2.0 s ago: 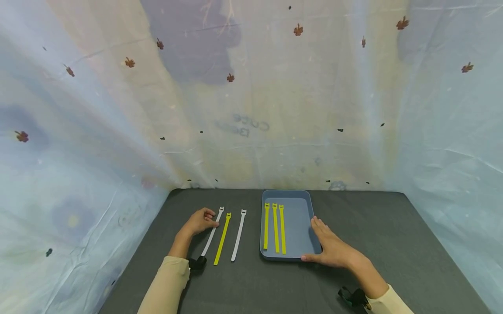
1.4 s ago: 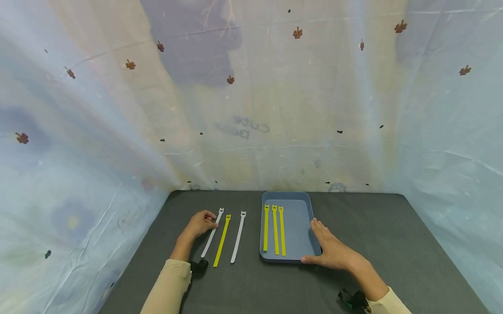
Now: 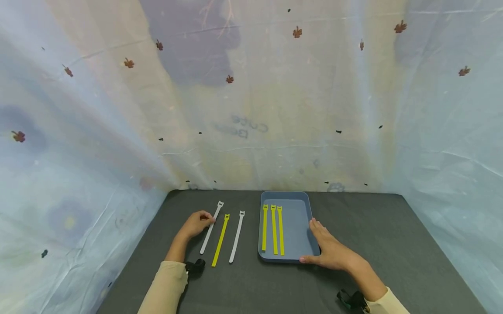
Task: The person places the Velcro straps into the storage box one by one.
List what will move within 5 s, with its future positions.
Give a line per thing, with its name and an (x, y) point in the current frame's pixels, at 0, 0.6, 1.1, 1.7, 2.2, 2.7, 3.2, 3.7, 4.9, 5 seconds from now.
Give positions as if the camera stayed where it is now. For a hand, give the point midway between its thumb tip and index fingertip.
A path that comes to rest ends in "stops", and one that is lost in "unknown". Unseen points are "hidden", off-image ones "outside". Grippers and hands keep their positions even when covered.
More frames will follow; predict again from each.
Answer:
white Velcro strap: (211, 229) (213, 220) (234, 217) (256, 217) (273, 217) (281, 220) (287, 224) (288, 227) stops
left hand: (209, 222) (213, 211) (232, 207) (253, 207) (268, 207) (276, 210) (283, 214) (284, 217) stops

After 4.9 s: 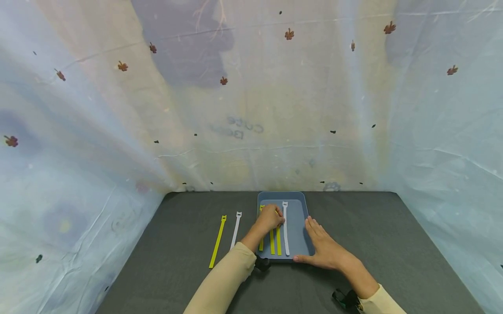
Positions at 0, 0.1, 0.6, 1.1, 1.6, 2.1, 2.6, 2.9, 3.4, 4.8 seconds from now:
left hand: (280, 220) (280, 220) (274, 216) (253, 215) (236, 217) (222, 221) (217, 227) stops

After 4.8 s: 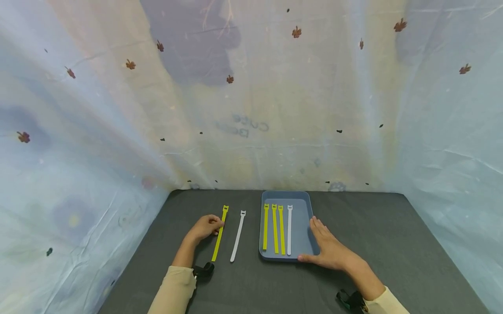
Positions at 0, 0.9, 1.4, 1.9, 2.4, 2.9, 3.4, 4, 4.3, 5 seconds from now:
yellow Velcro strap: (220, 233) (227, 226) (232, 223) (243, 219) (258, 215) (274, 218) (286, 220) (300, 223) (301, 225) (299, 227)
left hand: (219, 226) (224, 214) (229, 212) (240, 207) (255, 204) (271, 206) (283, 209) (296, 212) (297, 215) (294, 219)

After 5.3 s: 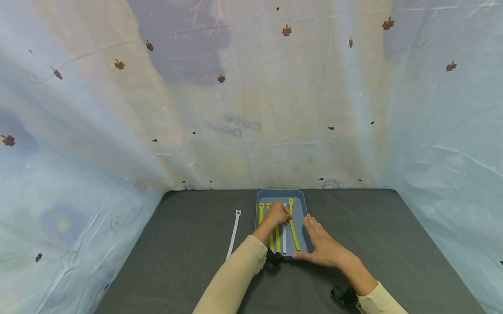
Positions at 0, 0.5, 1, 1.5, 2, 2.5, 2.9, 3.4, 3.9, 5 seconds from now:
left hand: (287, 218) (288, 218) (288, 219) (287, 218) (285, 210) (265, 206) (246, 208) (235, 217) (232, 223) (231, 226)

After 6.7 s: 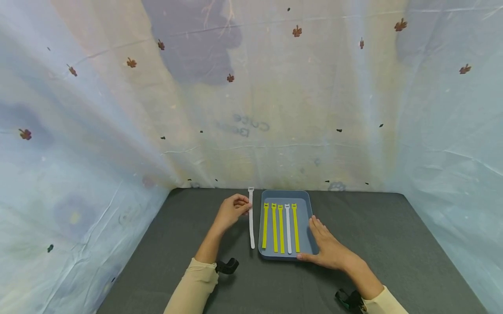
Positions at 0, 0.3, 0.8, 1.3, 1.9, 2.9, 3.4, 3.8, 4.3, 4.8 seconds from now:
white Velcro strap: (251, 218) (258, 216) (273, 216) (287, 218) (299, 221) (302, 226) stops
left hand: (247, 206) (254, 203) (270, 203) (283, 206) (294, 209) (299, 216) (299, 218) stops

